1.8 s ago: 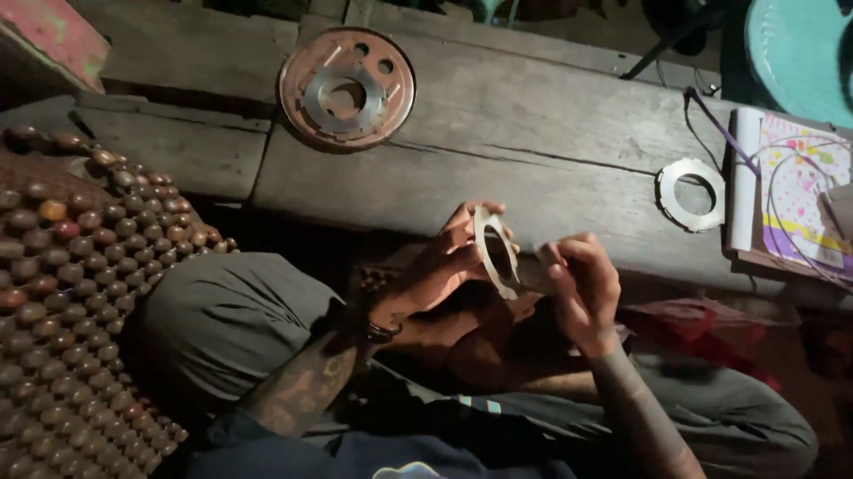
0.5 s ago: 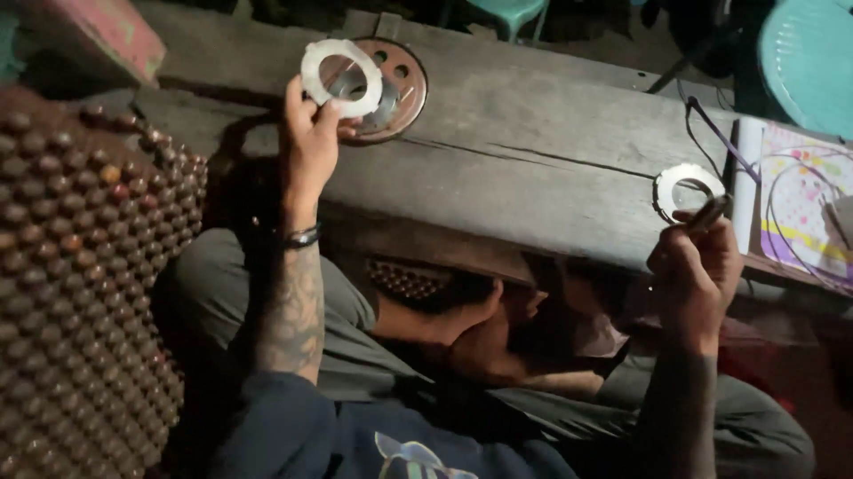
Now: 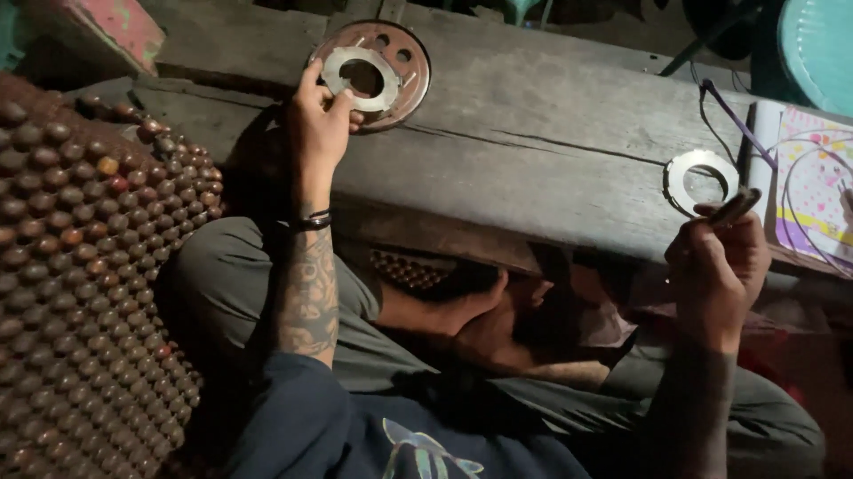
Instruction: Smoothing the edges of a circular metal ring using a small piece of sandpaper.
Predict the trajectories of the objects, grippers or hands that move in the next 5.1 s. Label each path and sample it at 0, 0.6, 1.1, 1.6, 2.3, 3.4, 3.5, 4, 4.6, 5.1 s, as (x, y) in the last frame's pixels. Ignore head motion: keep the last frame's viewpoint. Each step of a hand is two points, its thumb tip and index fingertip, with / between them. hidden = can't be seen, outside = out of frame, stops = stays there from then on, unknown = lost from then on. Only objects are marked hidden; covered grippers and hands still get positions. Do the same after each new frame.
flat notched metal ring: (702, 182) (702, 182) (702, 182) (707, 174) (705, 174) (507, 234) (501, 236) (496, 222) (469, 161) (449, 125)
slim reddish sanding tool: (725, 217) (813, 228) outside outside outside (705, 211) (686, 208) (580, 190) (538, 160) (439, 80)
left hand: (344, 96)/(320, 62) (340, 96)/(315, 60) (492, 166)/(508, 124) (697, 217)/(730, 135) (689, 146)/(749, 119) (440, 191)/(510, 206) (438, 201)/(498, 208) (428, 186)/(522, 174) (401, 154)/(488, 119) (368, 140)/(462, 67)
right hand: (704, 233)/(708, 216) (779, 242)/(806, 219) outside outside outside (694, 260)/(702, 204) (693, 252)/(697, 210) (612, 222)/(609, 198) (578, 176)/(573, 145) (504, 94)/(514, 74)

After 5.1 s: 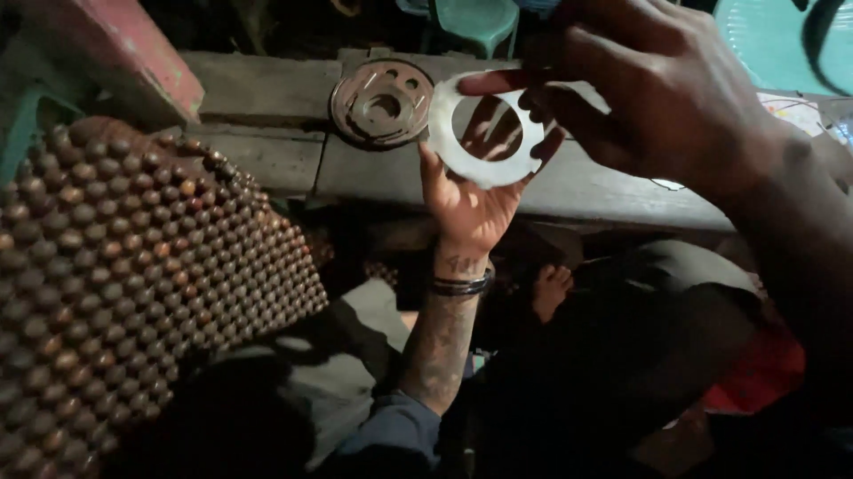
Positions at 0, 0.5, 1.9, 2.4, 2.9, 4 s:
flat notched metal ring: (486, 126) (453, 161) (512, 183) (514, 180) (512, 166) (517, 175)
slim reddish sanding tool: (498, 81) (473, 89) (484, 204) (511, 146) (496, 168) (492, 191)
left hand: (427, 144)/(489, 88) (425, 197)/(465, 126) (475, 231)/(497, 134) (485, 222)/(490, 129) (481, 214)/(505, 149) (479, 213)/(511, 154)
right hand: (541, 86)/(550, 70) (497, 81)/(493, 68) (517, 202)/(508, 192) (541, 147)/(529, 140) (528, 170)/(506, 160) (529, 199)/(503, 188)

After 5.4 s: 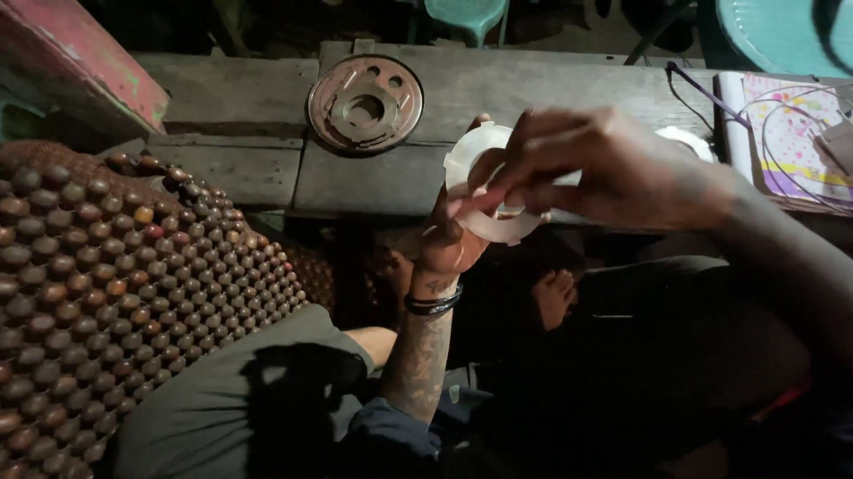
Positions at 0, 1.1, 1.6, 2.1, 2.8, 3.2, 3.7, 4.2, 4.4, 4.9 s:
flat notched metal ring: (497, 184) (494, 187) (499, 194) (470, 187) (457, 191) (466, 191) (452, 227) (435, 226) (427, 226) (420, 225)
slim reddish sanding tool: (480, 201) (486, 207) (492, 222) (500, 230) (510, 216) (519, 180) (468, 234) (468, 216) (471, 239) (475, 202)
left hand: (456, 229)/(478, 191) (469, 218)/(486, 126) (451, 220)/(493, 163) (430, 229)/(456, 122) (428, 246)/(431, 124) (426, 241)/(449, 122) (405, 250)/(452, 178) (409, 260)/(424, 182) (398, 260)/(419, 181) (391, 256)/(414, 179)
right hand: (526, 199)/(490, 196) (524, 206)/(494, 207) (531, 216)/(505, 214) (537, 221)/(519, 215) (552, 214)/(522, 206) (562, 178)/(540, 164) (505, 232)/(479, 230) (512, 203)/(485, 195) (514, 229)/(479, 224) (501, 196)/(495, 188)

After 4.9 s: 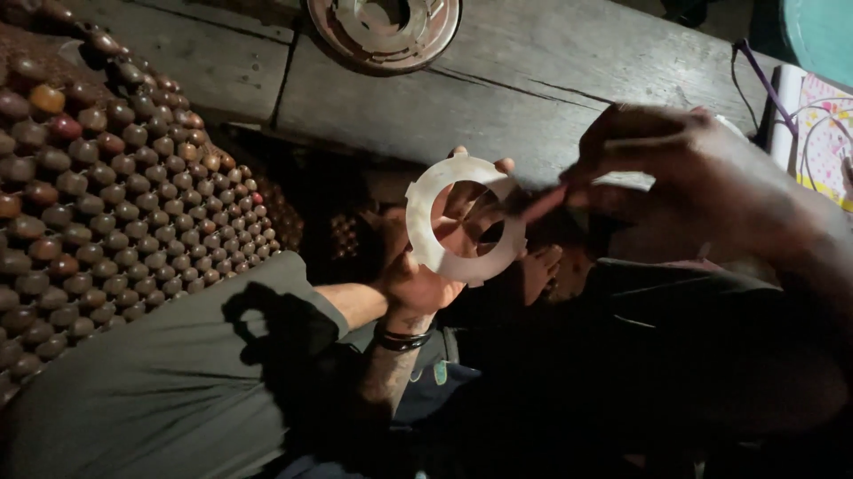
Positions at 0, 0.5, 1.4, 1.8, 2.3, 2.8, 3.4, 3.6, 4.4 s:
flat notched metal ring: (465, 220) (461, 232) (485, 246) (509, 260) (519, 268) stops
slim reddish sanding tool: (542, 205) (525, 249) (543, 248) (552, 216) (551, 241) (560, 234) (556, 236) (572, 204) (567, 239)
left hand: (424, 258)/(466, 148) (407, 272)/(468, 178) (420, 263)/(504, 197) (442, 269)/(527, 198) (444, 269)/(557, 217) (439, 252)/(550, 208) (440, 241)/(538, 208) (460, 261)/(544, 218) (437, 244)/(553, 216)
right hand: (582, 207)/(577, 194) (571, 245)/(540, 233) (585, 252)/(568, 236) (594, 224)/(580, 208) (598, 245)/(569, 228) (607, 237)/(588, 222) (609, 239)/(590, 221) (613, 209)/(604, 193) (603, 250)/(575, 244)

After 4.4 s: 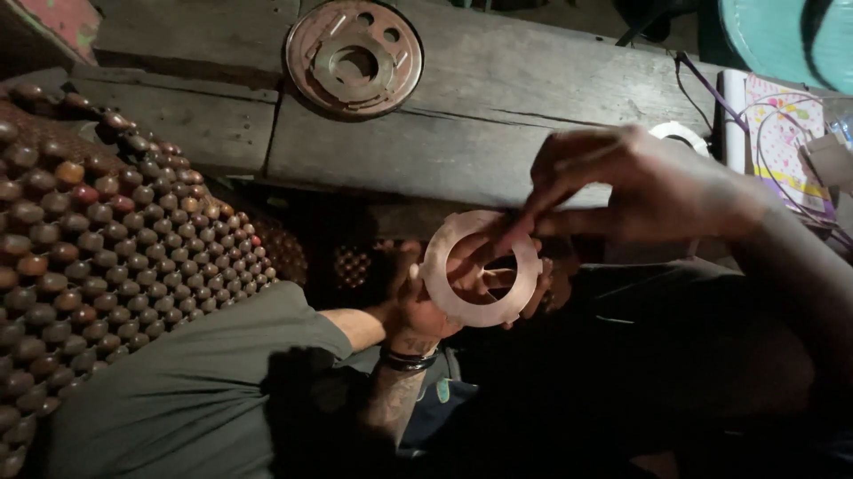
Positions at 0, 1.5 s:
flat notched metal ring: (481, 267) (499, 272)
left hand: (409, 251)/(508, 219) (447, 267)/(524, 215)
right hand: (548, 237)/(524, 234) (546, 218)/(527, 207)

